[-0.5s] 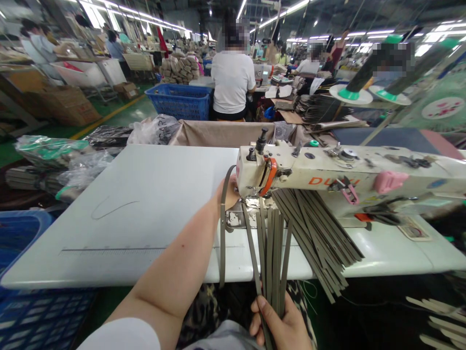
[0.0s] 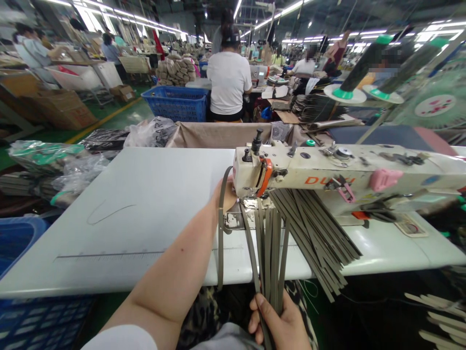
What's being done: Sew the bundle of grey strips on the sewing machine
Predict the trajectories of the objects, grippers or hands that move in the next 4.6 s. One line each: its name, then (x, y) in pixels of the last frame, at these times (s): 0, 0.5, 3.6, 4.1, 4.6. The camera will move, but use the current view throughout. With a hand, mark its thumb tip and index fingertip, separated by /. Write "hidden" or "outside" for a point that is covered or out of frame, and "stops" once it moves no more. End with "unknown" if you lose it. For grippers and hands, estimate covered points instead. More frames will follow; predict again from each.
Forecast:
right hand: (258, 289)/(257, 302) (260, 286)/(258, 295) (255, 276)/(259, 277) (254, 269)/(259, 273) (254, 267)/(258, 270)

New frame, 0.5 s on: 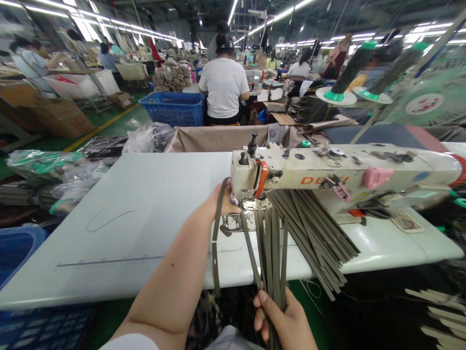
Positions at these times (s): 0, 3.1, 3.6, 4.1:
left hand: (239, 209)/(241, 193) (238, 195)/(241, 190) unknown
right hand: (260, 287)/(259, 297) (255, 278)/(260, 279) (254, 270)/(260, 274) (254, 268)/(259, 272)

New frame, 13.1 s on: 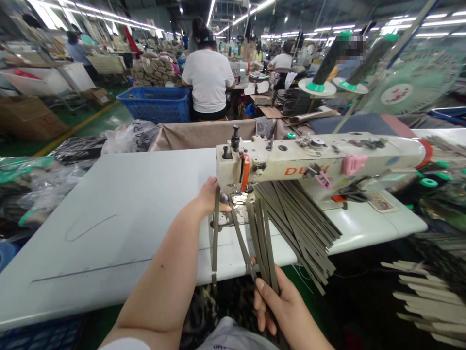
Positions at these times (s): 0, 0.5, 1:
bundle of grey strips: (264, 251) (286, 234) (285, 217)
short grey strip: (241, 240) (237, 226) (235, 217)
right hand: (257, 276)/(252, 267) (288, 260)/(281, 248) (291, 239)/(302, 225)

